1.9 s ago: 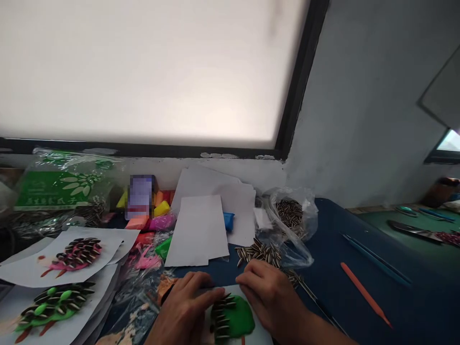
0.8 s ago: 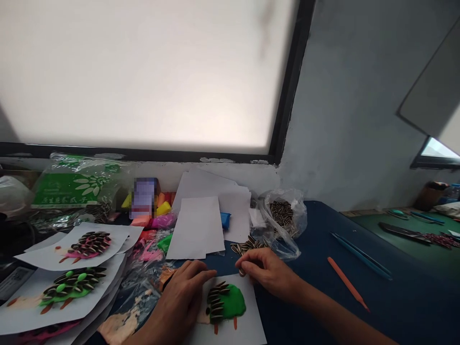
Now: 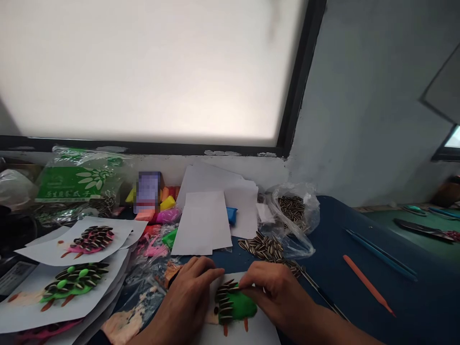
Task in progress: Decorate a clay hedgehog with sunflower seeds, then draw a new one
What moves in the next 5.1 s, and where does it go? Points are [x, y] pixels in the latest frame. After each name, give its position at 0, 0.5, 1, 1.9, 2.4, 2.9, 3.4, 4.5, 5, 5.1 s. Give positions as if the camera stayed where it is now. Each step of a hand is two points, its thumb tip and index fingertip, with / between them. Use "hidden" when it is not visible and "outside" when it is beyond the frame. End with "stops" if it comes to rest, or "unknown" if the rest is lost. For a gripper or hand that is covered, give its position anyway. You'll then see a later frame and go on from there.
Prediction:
right hand: [243, 284]/[237, 296] [241, 288]/[234, 299] [237, 292]/[233, 301] [239, 291]/[236, 297] [259, 253]/[252, 256] [256, 256]/[248, 255] [259, 254]/[252, 254] [252, 247]/[248, 253] [245, 293]/[243, 305] [245, 290]/[242, 306]

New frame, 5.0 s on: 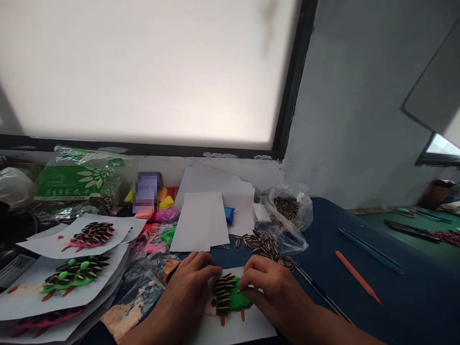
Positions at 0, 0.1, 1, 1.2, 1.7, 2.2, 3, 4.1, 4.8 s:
left hand: [205, 278]/[224, 276] [205, 278]/[224, 277] [199, 281]/[228, 274] [202, 282]/[231, 275] [201, 282]/[230, 276] [200, 277]/[227, 268] [205, 276]/[227, 269] [215, 274]/[224, 276] [211, 269]/[209, 288]
right hand: [242, 285]/[241, 297] [242, 283]/[239, 297] [239, 284]/[233, 296] [238, 286]/[235, 299] [239, 285]/[237, 300] [261, 248]/[256, 254] [263, 252]/[258, 254] [270, 245]/[262, 246] [269, 274]/[263, 266]

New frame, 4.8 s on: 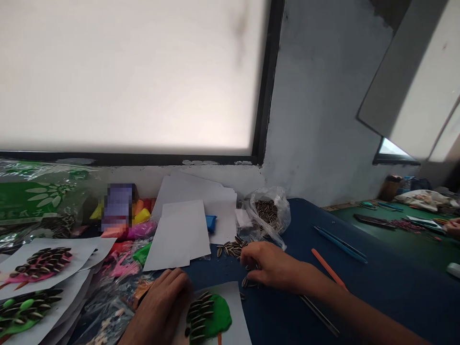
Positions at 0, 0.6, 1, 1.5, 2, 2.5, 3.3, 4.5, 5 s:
striped sunflower seed: hidden hidden hidden hidden [225, 278] [221, 311] [216, 318] hidden hidden
left hand: [189, 284]/[187, 305] [194, 289]/[190, 314] [196, 289]/[198, 305] [196, 289]/[201, 301] [190, 286]/[201, 292] [190, 298]/[203, 300] [189, 302]/[203, 304] stops
right hand: [250, 279]/[244, 272] [247, 267]/[243, 270] [254, 256]/[250, 260] [248, 261]/[242, 268] [230, 278]/[225, 284] [230, 306]/[222, 324] [225, 317]/[218, 326] [221, 311]/[225, 324] [223, 313]/[221, 324]

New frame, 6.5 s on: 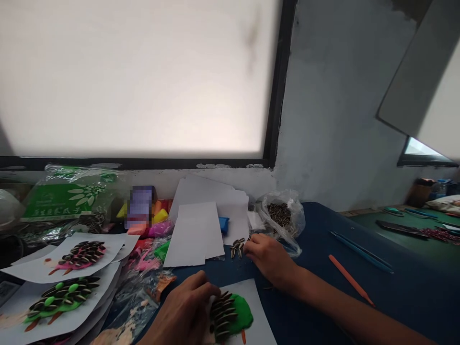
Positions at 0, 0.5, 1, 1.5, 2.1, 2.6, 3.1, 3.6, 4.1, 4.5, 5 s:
left hand: [206, 297]/[222, 298] [206, 293]/[220, 296] [208, 292]/[221, 295] [208, 295]/[221, 298] [204, 302]/[223, 301] [203, 301]/[223, 299] [206, 295]/[223, 292] [207, 293]/[222, 291] [206, 292]/[222, 290] [205, 293]/[222, 288] [208, 293]/[223, 294]
right hand: [250, 252]/[245, 256] [241, 309]/[235, 323] [242, 320]/[234, 331] [240, 317]/[242, 334] [237, 318]/[242, 329] [237, 318]/[238, 328] [255, 271]/[253, 279] [238, 251]/[238, 252] [236, 247]/[238, 252] [239, 255]/[240, 259] [249, 249]/[247, 254]

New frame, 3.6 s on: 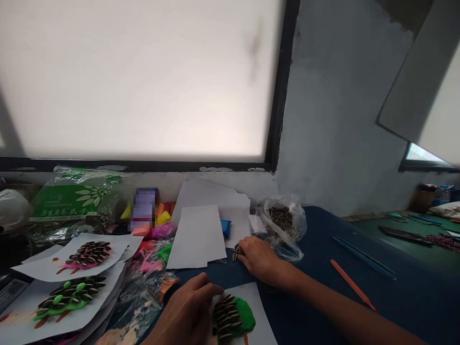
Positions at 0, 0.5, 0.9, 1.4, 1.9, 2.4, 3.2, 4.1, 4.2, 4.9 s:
left hand: [209, 296]/[224, 294] [208, 295]/[224, 293] [207, 296]/[224, 291] [210, 296]/[225, 297] [208, 297]/[224, 296] [204, 302]/[226, 295] [202, 303]/[230, 295] [203, 301]/[231, 298] [203, 302]/[232, 298] [212, 298]/[226, 283]
right hand: [240, 255]/[240, 255] [238, 250]/[239, 255] [240, 259]/[241, 262] [250, 252]/[248, 257] [248, 253]/[244, 256] [245, 293]/[237, 300] [243, 293]/[236, 301] [239, 292]/[234, 305] [240, 293]/[234, 304] [262, 262]/[254, 269]

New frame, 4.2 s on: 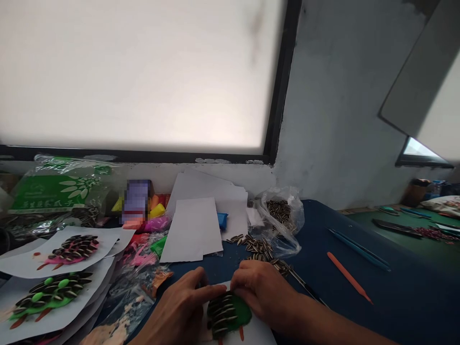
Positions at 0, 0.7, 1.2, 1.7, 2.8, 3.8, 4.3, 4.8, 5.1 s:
striped sunflower seed: hidden hidden hidden hidden [251, 271] [237, 296] [235, 298] stops
left hand: [198, 296]/[228, 291] [207, 292]/[222, 278] [205, 292]/[223, 280] [200, 291]/[222, 279] [199, 292]/[223, 281] [194, 300]/[225, 291] stops
right hand: [236, 287]/[230, 297] [259, 256]/[251, 262] [254, 255]/[249, 258] [259, 267]/[253, 274] [257, 271]/[248, 275] [243, 296]/[239, 303] [241, 292]/[241, 308] [240, 294]/[241, 308] [241, 295]/[236, 304]

